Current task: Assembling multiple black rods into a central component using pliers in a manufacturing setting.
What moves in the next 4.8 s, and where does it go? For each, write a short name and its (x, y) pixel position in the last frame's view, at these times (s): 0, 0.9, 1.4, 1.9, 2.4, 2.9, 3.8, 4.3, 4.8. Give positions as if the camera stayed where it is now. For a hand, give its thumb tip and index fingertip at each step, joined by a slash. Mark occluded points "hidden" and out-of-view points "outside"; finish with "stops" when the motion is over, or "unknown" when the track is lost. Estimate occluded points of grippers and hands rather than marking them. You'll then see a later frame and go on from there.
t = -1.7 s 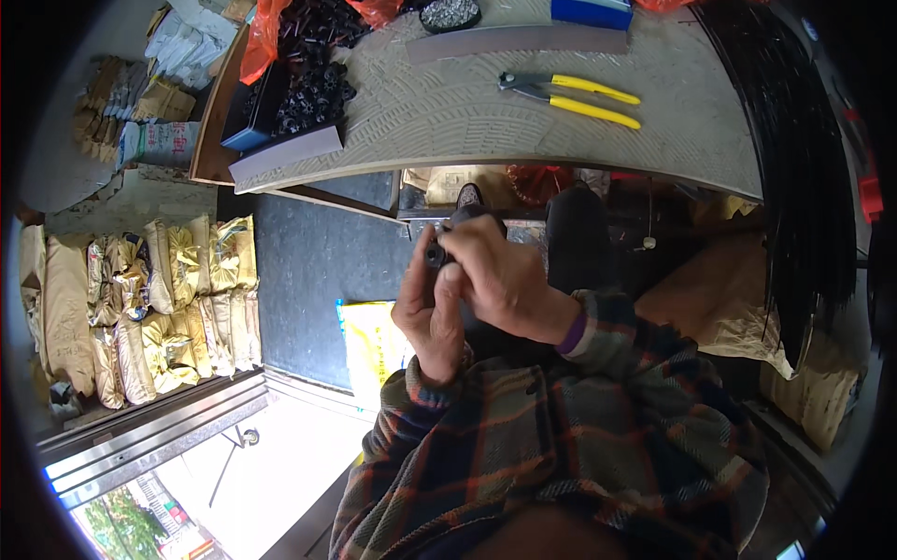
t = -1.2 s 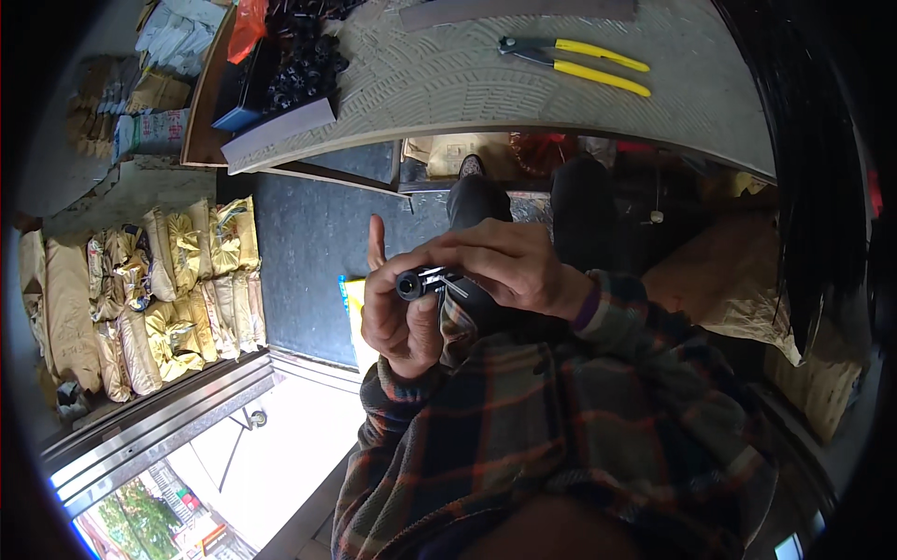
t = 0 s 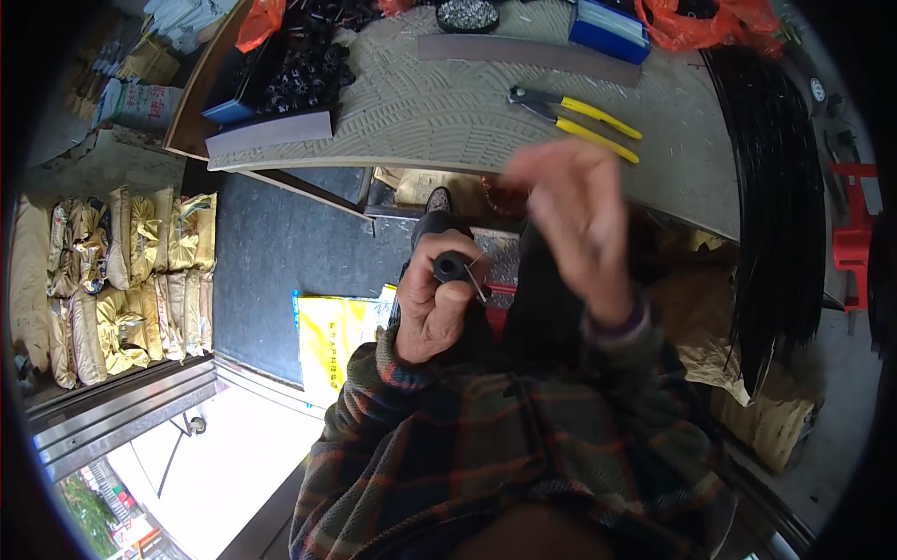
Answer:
yellow-handled pliers: (568, 116) (562, 259) (562, 309) (568, 305) (574, 350) (567, 314) (567, 184) outside outside
black hub with attached ribs: (448, 266) (432, 289) (447, 323) (467, 337) (479, 349) (477, 324) (441, 265) (448, 252) (410, 259)
left hand: (467, 291)/(480, 260) (409, 307)/(465, 282) (446, 366)/(468, 262) (512, 382)/(505, 303) (501, 398)/(530, 328) (508, 377)/(519, 296) (431, 276)/(471, 234) (441, 257)/(479, 236) (383, 265)/(450, 240)
right hand: (539, 188)/(555, 156) (568, 222)/(559, 207) (593, 324)/(590, 292) (589, 312)/(584, 275) (599, 381)/(585, 329) (579, 343)/(572, 297) (534, 227)/(526, 224) (484, 19)/(491, 8) (484, 11)/(491, 6)

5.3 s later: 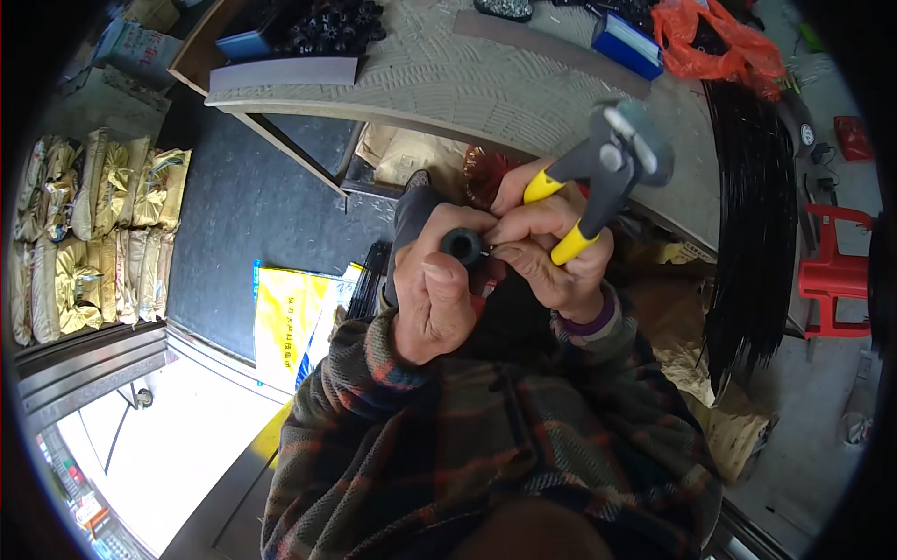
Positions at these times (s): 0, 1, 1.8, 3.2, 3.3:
yellow-handled pliers: (575, 203) (599, 215) (609, 226) (558, 236) (559, 238)
black hub with attached ribs: (461, 246) (490, 236) (472, 253) (444, 252) (444, 252)
left hand: (437, 261)/(490, 229) (474, 240)/(500, 219) (451, 255)/(480, 238) (435, 263)/(469, 221) (440, 266)/(468, 219)
right hand: (488, 254)/(497, 234) (539, 230)/(553, 205) (509, 268)/(519, 263) (590, 224)/(587, 208) (589, 230)/(585, 215)

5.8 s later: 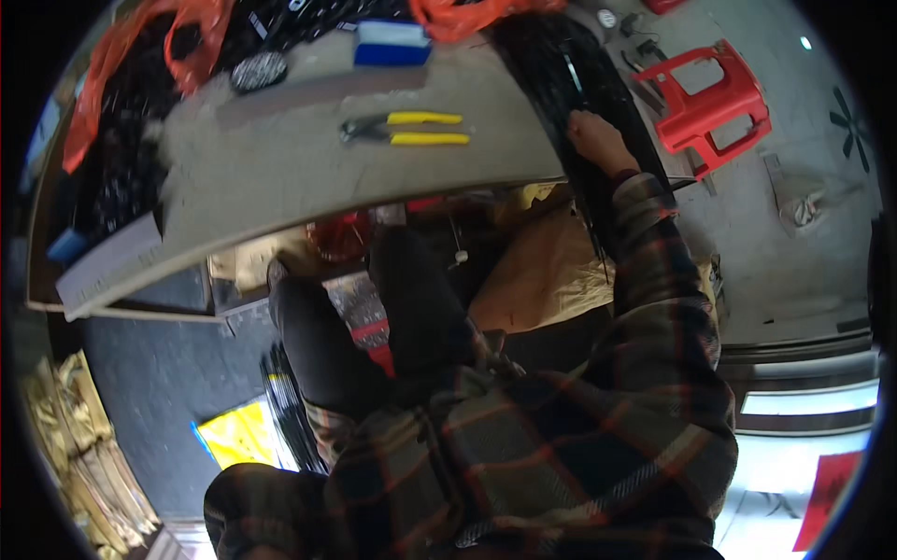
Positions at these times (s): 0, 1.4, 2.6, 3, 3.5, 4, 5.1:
bundle of black rods: hidden (584, 156) (555, 59) (531, 58) (503, 36) (494, 59) (532, 54)
right hand: (553, 128)/(562, 123) (607, 162)/(610, 180) (555, 99)/(540, 102) (549, 101)/(514, 102) (519, 76)/(502, 80) (500, 61)/(473, 68) (557, 20)/(560, 22)

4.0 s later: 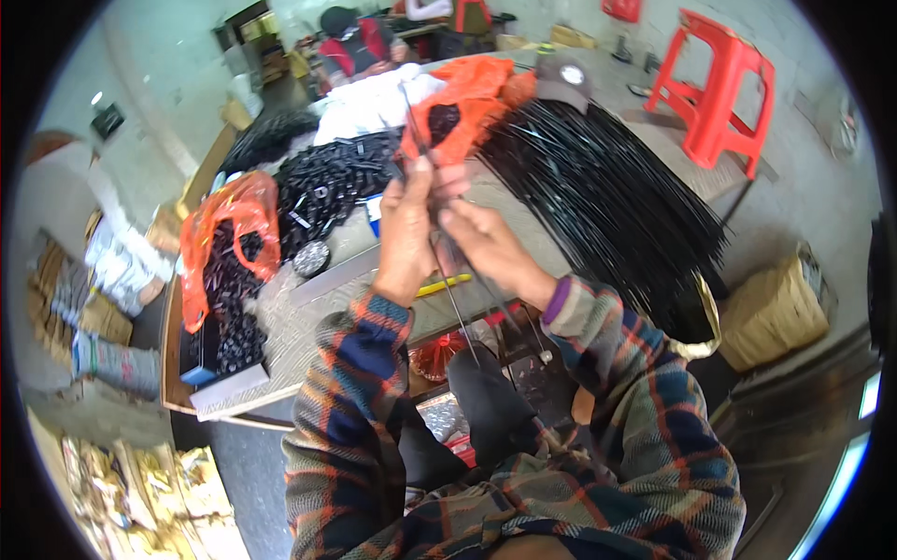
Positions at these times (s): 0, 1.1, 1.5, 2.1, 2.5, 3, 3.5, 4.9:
bundle of black rods: (437, 217) (459, 200) (421, 187) (405, 207) (377, 268) (342, 273) (380, 326) (373, 329)
left hand: (421, 162)/(439, 160) (465, 183)/(477, 166) (426, 181)/(434, 165) (403, 186)/(418, 165) (338, 246)/(333, 233) (381, 339)/(383, 328) (352, 322)/(345, 262) (392, 354)/(375, 305)
right hand: (441, 217)/(432, 228) (495, 135)/(502, 132) (442, 167)/(448, 158) (422, 212)/(426, 220) (392, 293)/(384, 299) (381, 319)/(366, 325) (404, 375)/(400, 378) (405, 195)/(405, 194)

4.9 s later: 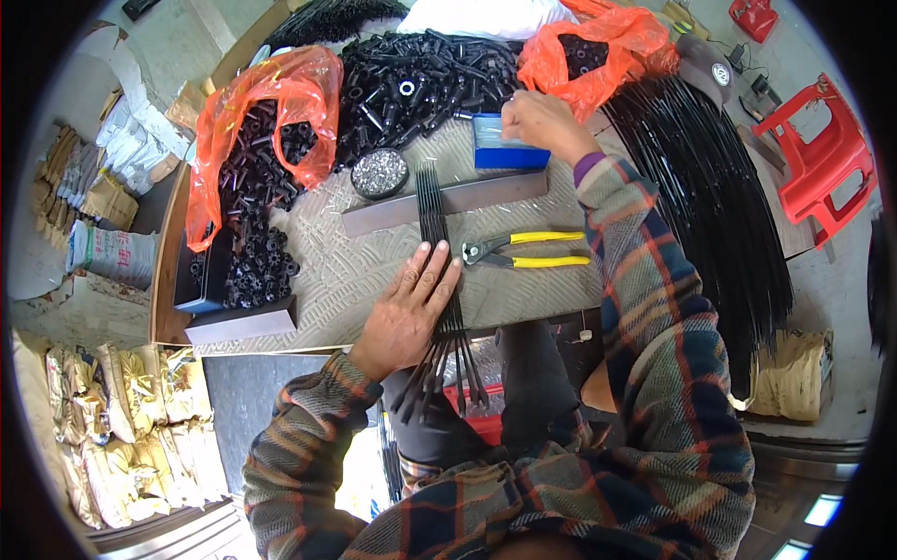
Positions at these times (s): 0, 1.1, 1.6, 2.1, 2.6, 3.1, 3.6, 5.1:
left hand: (461, 330)/(453, 263) (462, 328)/(457, 263) (452, 322)/(456, 266) (459, 332)/(459, 270) (448, 319)/(453, 263) (444, 313)/(451, 262) (435, 312)/(455, 260) (444, 324)/(448, 261)
right hand: (511, 125)/(510, 123) (471, 172)/(461, 167) (470, 168)/(460, 167) (482, 168)/(463, 168) (476, 166)/(459, 165) stops

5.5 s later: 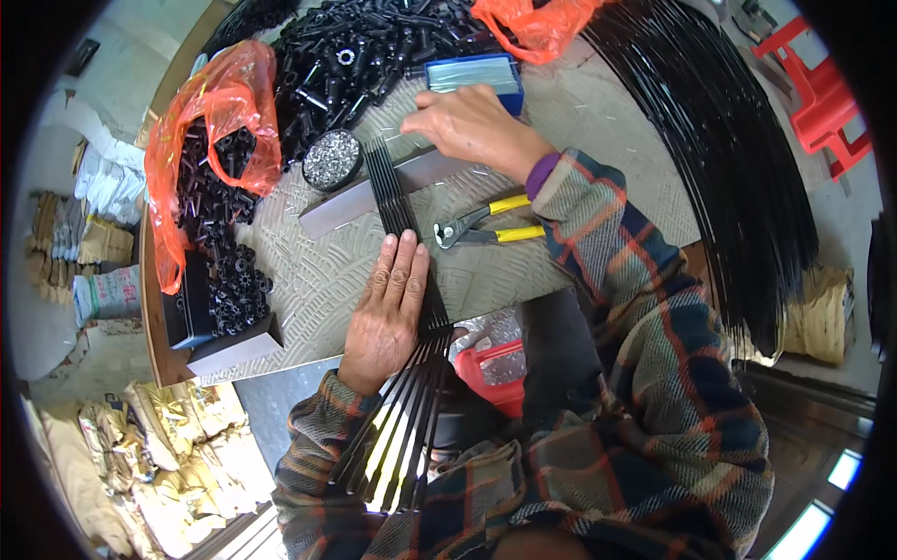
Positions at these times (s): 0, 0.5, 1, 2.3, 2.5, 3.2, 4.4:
bundle of black rods: (425, 308) (427, 310) (429, 308) (435, 307) (435, 307) (443, 322) hidden
thin metal wire: (388, 139) (390, 136) (392, 137) (398, 139) (368, 150) (386, 175) (386, 175)
left hand: (414, 303)/(419, 248) (445, 319)/(416, 249) (457, 326)/(423, 248) (434, 317)/(431, 247) (423, 311)/(430, 246) (470, 348)/(440, 275) unknown
right hand: (432, 127)/(414, 132) (425, 129)/(409, 133) (425, 130)/(412, 131) (436, 126)/(429, 122) (408, 132)/(401, 128) (476, 55)/(478, 53) (433, 145)/(423, 144)

